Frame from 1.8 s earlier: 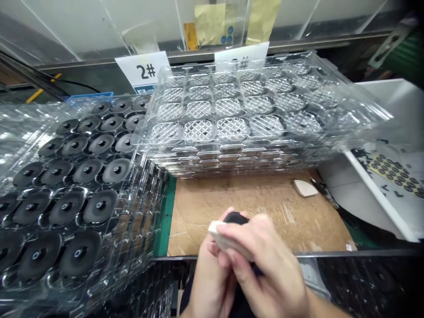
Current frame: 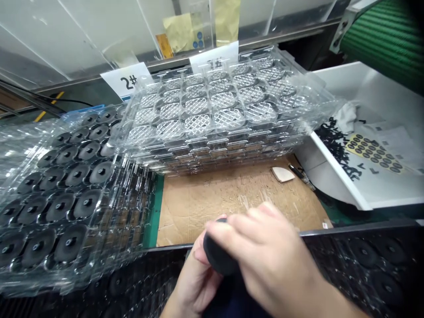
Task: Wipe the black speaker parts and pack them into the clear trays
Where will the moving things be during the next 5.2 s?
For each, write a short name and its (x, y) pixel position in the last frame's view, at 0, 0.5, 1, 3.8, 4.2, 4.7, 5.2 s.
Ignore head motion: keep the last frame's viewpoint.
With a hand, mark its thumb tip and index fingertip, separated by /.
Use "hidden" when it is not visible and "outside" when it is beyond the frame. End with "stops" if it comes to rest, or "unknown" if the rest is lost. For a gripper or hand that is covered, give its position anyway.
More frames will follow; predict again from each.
black oval speaker part: (221, 249) (212, 250) (188, 227) (219, 271) (196, 231) (192, 244) (181, 257)
white wedge sponge: (203, 232) (207, 232) (151, 242) (198, 242) (232, 223) (172, 225) (175, 245)
left hand: (210, 237)/(223, 220) (199, 258)/(214, 218) (177, 238)/(194, 215) (218, 249)/(226, 225) (177, 239)/(196, 211) (190, 241)/(198, 218) (179, 259)/(200, 224)
right hand: (228, 238)/(207, 235) (220, 234)/(197, 236) (175, 242)/(158, 243) (222, 247)/(207, 252) (234, 220)/(228, 217) (185, 236)/(172, 227) (187, 255)/(168, 264)

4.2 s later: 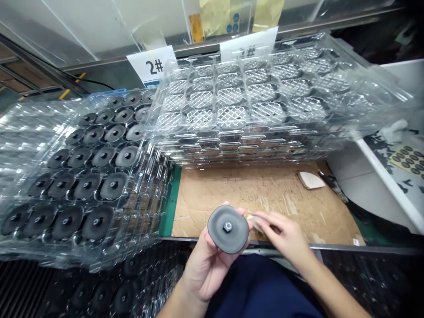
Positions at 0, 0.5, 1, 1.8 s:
black oval speaker part: (228, 229) (225, 242) (220, 255) (202, 234)
white wedge sponge: (256, 223) (210, 221) (215, 243) (220, 207)
left hand: (210, 235)/(225, 207) (225, 239)/(229, 215) (222, 259)/(234, 223) (182, 234)/(210, 212)
right hand: (259, 222)/(251, 217) (225, 235)/(210, 223) (230, 256)/(209, 262) (231, 202)/(224, 200)

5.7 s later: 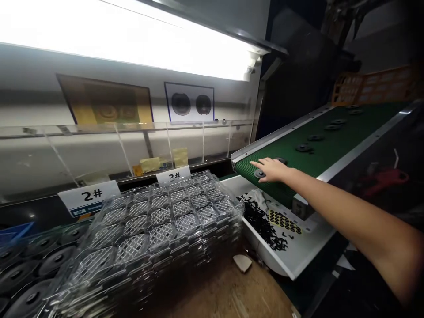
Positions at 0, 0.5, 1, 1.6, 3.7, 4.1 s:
black oval speaker part: (261, 174) (230, 116) hidden outside hidden outside
right hand: (254, 169)/(252, 164) (227, 133)/(224, 91) unknown

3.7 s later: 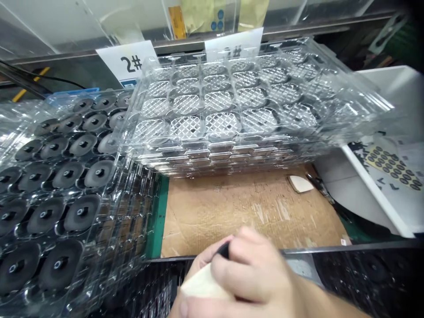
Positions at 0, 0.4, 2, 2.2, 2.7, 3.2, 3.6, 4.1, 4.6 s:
black oval speaker part: hidden (245, 296) (236, 293) (230, 288) (232, 270) (230, 293) (213, 258) (211, 273) (221, 284)
white wedge sponge: (202, 284) (213, 259) (249, 215) (246, 246) (250, 256) (247, 243) (245, 236) (208, 262) (231, 295)
right hand: (235, 288)/(211, 291) (232, 262)/(212, 264) (258, 225)/(241, 217) (255, 236)/(244, 231) (253, 268)/(230, 263) (249, 287)/(219, 285) (248, 237)/(238, 230) (230, 286)/(208, 271) (250, 281)/(224, 285)

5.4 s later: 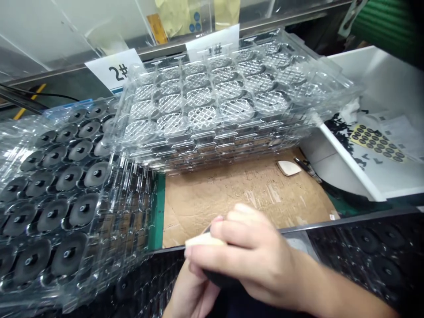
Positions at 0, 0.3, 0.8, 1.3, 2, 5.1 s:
black oval speaker part: (217, 265) (214, 244) (211, 243) (208, 245) (203, 248) (218, 264)
white wedge sponge: (202, 242) (202, 222) (261, 223) (188, 237) (245, 221) (188, 253)
left hand: (206, 248)/(212, 220) (207, 249)/(209, 220) (201, 247)/(204, 213) unknown
right hand: (232, 256)/(205, 251) (229, 241)/(209, 232) (260, 224)/(248, 208) (212, 262)/(193, 247) (249, 222)/(236, 209) (218, 247)/(196, 255)

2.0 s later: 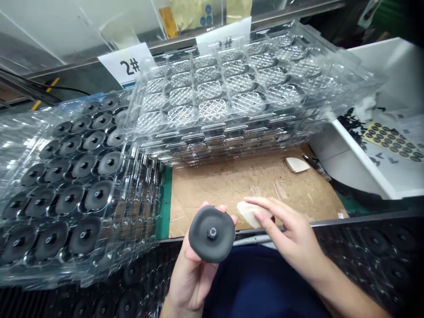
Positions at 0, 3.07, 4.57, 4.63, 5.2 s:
black oval speaker part: (212, 234) (225, 251) (210, 231) (210, 230) (214, 255)
white wedge sponge: (251, 214) (198, 238) (225, 203) stops
left hand: (195, 243)/(205, 210) (217, 237)/(220, 213) (185, 232)/(204, 204) (201, 239)/(194, 203) (226, 269)/(190, 219)
right hand: (255, 213)/(243, 201) (228, 231)/(207, 238) (232, 204)/(224, 197) (237, 207)/(228, 200) (231, 260)/(229, 261)

